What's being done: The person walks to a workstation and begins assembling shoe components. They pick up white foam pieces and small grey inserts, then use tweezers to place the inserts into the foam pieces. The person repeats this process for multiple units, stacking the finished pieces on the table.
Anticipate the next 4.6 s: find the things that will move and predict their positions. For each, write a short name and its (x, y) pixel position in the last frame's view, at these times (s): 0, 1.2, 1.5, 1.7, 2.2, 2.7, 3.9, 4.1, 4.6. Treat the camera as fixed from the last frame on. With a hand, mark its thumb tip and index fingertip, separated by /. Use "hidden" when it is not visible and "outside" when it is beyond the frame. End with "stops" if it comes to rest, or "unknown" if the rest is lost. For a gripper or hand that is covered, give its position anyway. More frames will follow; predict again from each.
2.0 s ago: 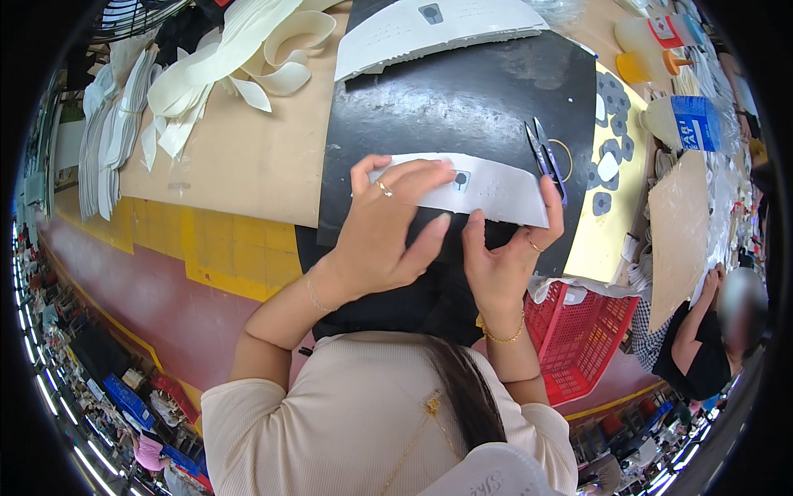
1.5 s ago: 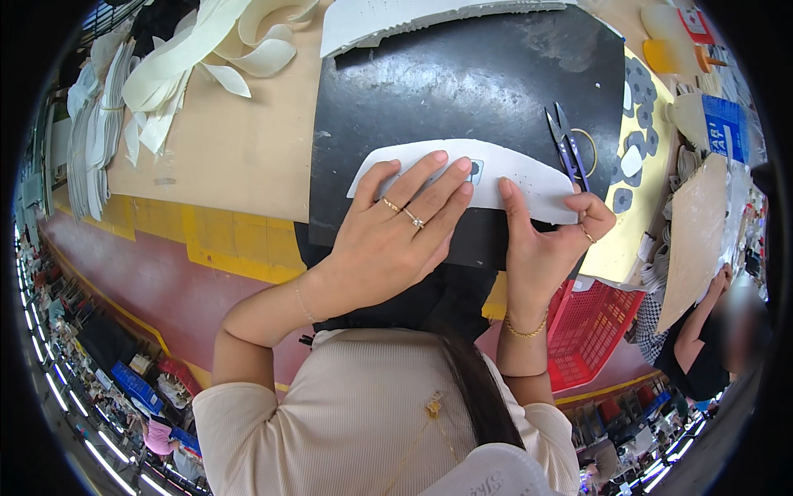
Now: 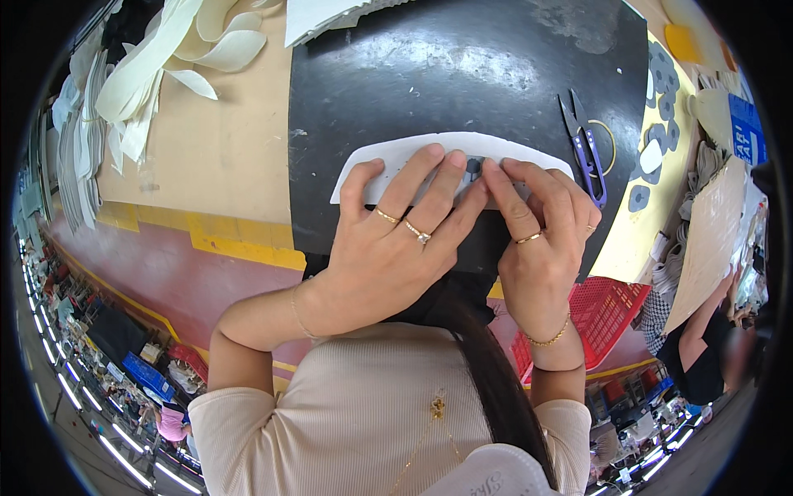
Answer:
left hand: (436, 224)/(468, 190) (438, 234)/(462, 188) (444, 239)/(467, 187) (452, 244)/(464, 189) (449, 222)/(443, 198) (448, 218)/(445, 192) (465, 248)/(477, 193) (462, 253)/(478, 198) (462, 246)/(482, 188)
right hand: (501, 211)/(489, 166) (511, 227)/(497, 177) (524, 203)/(550, 159) (507, 219)/(528, 193) (518, 237)/(526, 225) (498, 235)/(513, 238) (491, 313)/(635, 209) (509, 208)/(647, 203) (536, 191)/(647, 190)

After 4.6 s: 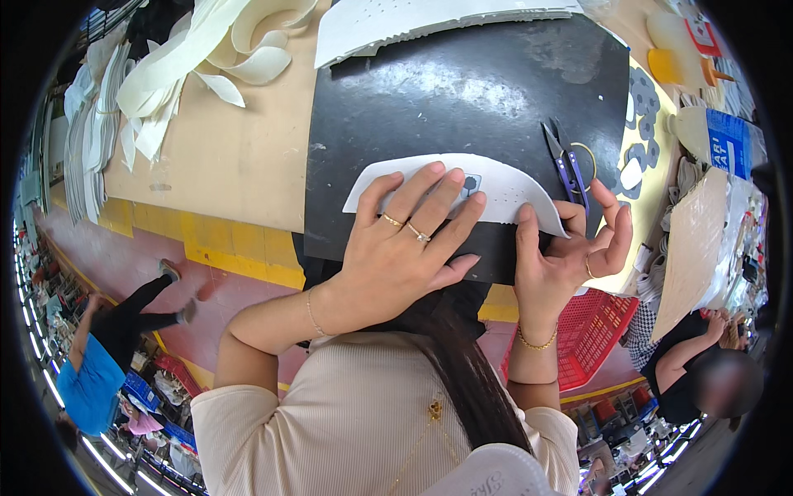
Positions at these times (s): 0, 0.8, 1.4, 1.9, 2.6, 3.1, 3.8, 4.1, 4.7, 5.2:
white foam shoe piece with grey tree insert: (468, 186) (468, 186) (466, 187) (465, 188) (466, 188) (466, 189) (394, 152) (394, 152) (394, 152) hidden
purple thread snips: (566, 165) (566, 165) (566, 165) (566, 165) (566, 165) (553, 162) (577, 158) (577, 161) (610, 170) (612, 202)
white foam shoe piece with grey tree insert: (428, 10) (428, 10) (428, 10) (428, 10) (428, 10) (428, 10) (428, 10) outside (411, 197) (453, 203)
left hand: (457, 259)/(476, 204) (457, 258)/(470, 208) (446, 261)/(456, 211) (437, 260)/(448, 208) (426, 225)/(443, 192) (431, 203)/(427, 139) (406, 22)/outside (418, 21)/outside (385, 173)/(382, 130) (454, 22)/outside
right hand: (524, 208)/(624, 201) (501, 229)/(493, 188) (516, 235)/(496, 186) (498, 241)/(497, 189) (508, 233)/(493, 196) (548, 189)/(557, 153) (569, 165)/(594, 149) (572, 168)/(588, 166) (601, 174)/(607, 173) (599, 177)/(601, 167)

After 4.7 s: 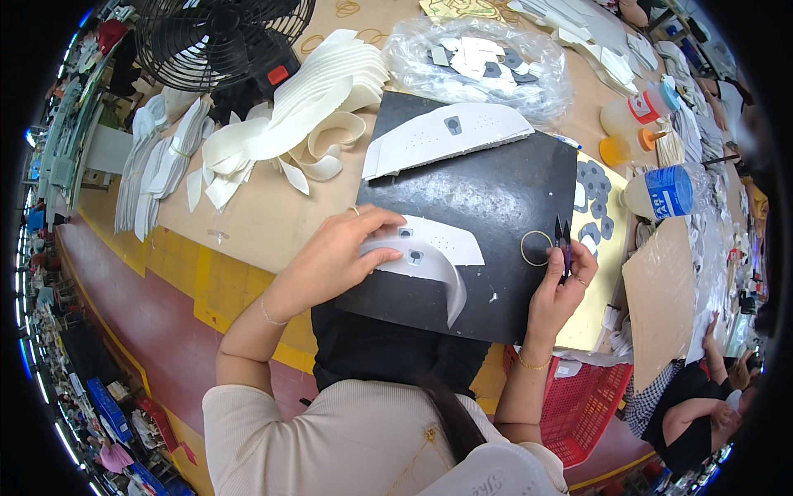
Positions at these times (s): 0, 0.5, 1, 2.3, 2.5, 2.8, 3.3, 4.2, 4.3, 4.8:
purple thread snips: (564, 246) (566, 268) (568, 279) (560, 314) (527, 334) (497, 329) (492, 330) (491, 337) stops
white foam shoe piece with grey tree insert: (415, 259) (437, 252) stops
white foam shoe piece with grey tree insert: (452, 128) (453, 127) (472, 146) (489, 306) (478, 313) (465, 325) (462, 336) (463, 343) stops
left hand: (400, 250)/(400, 223) (449, 151)/(431, 104) (466, 160)/(452, 133) (465, 332)/(477, 306) (458, 332)/(466, 318) (448, 334)/(456, 323) (449, 349)/(451, 341) (450, 364)/(445, 351) (449, 364)/(440, 353) (446, 368)/(427, 355)
right hand: (557, 250)/(563, 249) (554, 252)/(557, 245) (550, 259)/(552, 250) (509, 313)/(562, 276) (487, 336)/(532, 299) (476, 337)/(509, 304) (478, 343)/(505, 314) (484, 348)/(503, 326) (484, 347)/(504, 327) (483, 355)/(503, 330)

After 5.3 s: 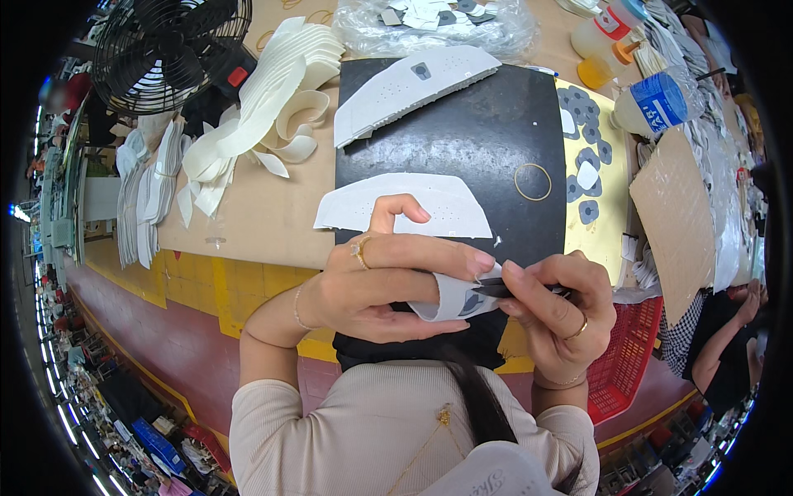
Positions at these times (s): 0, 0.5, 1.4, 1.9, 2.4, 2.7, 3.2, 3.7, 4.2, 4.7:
purple thread snips: (497, 288) (493, 293) (527, 287) (504, 290) (501, 290) (499, 291) (498, 293) (511, 303) (551, 261) (528, 255)
white foam shoe piece with grey tree insert: (466, 299) (467, 306) (470, 293) (473, 298) (473, 300) (472, 303) (472, 305) (478, 310) (470, 292) (468, 284)
left hand: (450, 323)/(427, 312) (447, 333)/(425, 313) (448, 324)/(418, 306) (454, 326)/(430, 312) (456, 327)/(427, 314) (452, 332)/(424, 309) (451, 333)/(414, 309) (448, 336)/(415, 322) (446, 291)/(448, 277) (452, 281)/(447, 278)
right hand: (491, 303)/(502, 268) (494, 312)/(497, 279) (519, 288)/(541, 251) (494, 304)/(512, 277) (493, 304)/(511, 276) (493, 305)/(509, 280) (494, 306)/(508, 280) (514, 322)/(511, 286) (496, 303)/(490, 258) (485, 290)/(495, 279)

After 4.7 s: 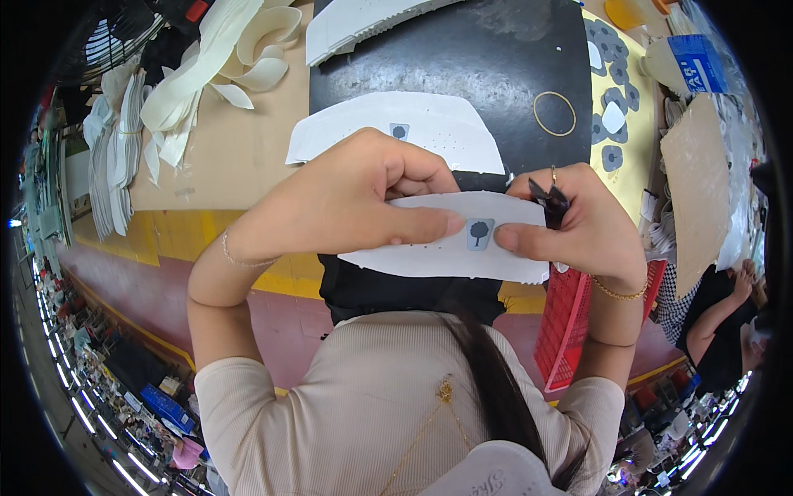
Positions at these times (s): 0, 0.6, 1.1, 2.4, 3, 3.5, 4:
purple thread snips: (553, 203) (556, 202) (557, 202) (543, 245) (468, 263) (485, 264) (584, 266)
white foam shoe piece with grey tree insert: (476, 234) (478, 231) (478, 231) (476, 185) (472, 184) stops
left hand: (456, 231)/(449, 224) (460, 237)/(447, 232) (459, 234)/(440, 233) (442, 209)/(458, 175) (425, 234)/(457, 205) (424, 231)/(453, 201) (432, 224)/(423, 180)
right hand: (497, 243)/(509, 229) (504, 237)/(506, 227) (503, 239)/(506, 227) (539, 221)/(527, 178) (492, 228)/(488, 203) (503, 236)/(489, 190) (566, 220)/(549, 191)

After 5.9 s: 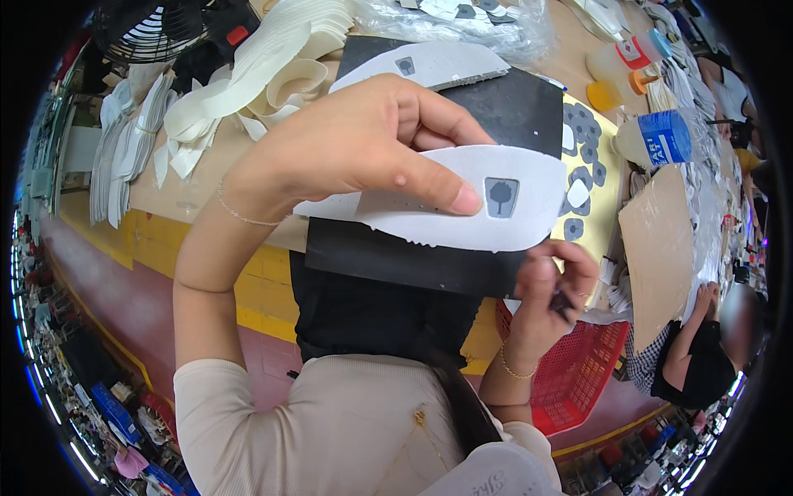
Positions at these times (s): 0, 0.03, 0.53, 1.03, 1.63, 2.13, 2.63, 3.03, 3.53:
purple thread snips: (561, 304) (577, 304) (559, 272) (527, 295) (521, 268) (496, 266) (492, 276) (498, 284) (497, 289)
white foam shoe piece with grey tree insert: (498, 198) (498, 204) (455, 286) (473, 250) (462, 251) (454, 272) (457, 282) (462, 289) (463, 293)
left hand: (477, 214)/(493, 172) (474, 221)/(492, 179) (440, 304)/(458, 278) (440, 288)/(457, 243) (436, 266)/(436, 257) (425, 279)/(419, 282) (438, 292)/(422, 292) (437, 297)/(410, 300) (435, 304)/(404, 304)
right hand: (538, 259)/(547, 241) (556, 260)/(570, 245) (491, 270)/(502, 225) (450, 305)/(487, 223) (486, 283)/(530, 244) (474, 281)/(509, 253) (475, 287)/(507, 271) (481, 297)/(515, 276) (482, 301)/(512, 282)

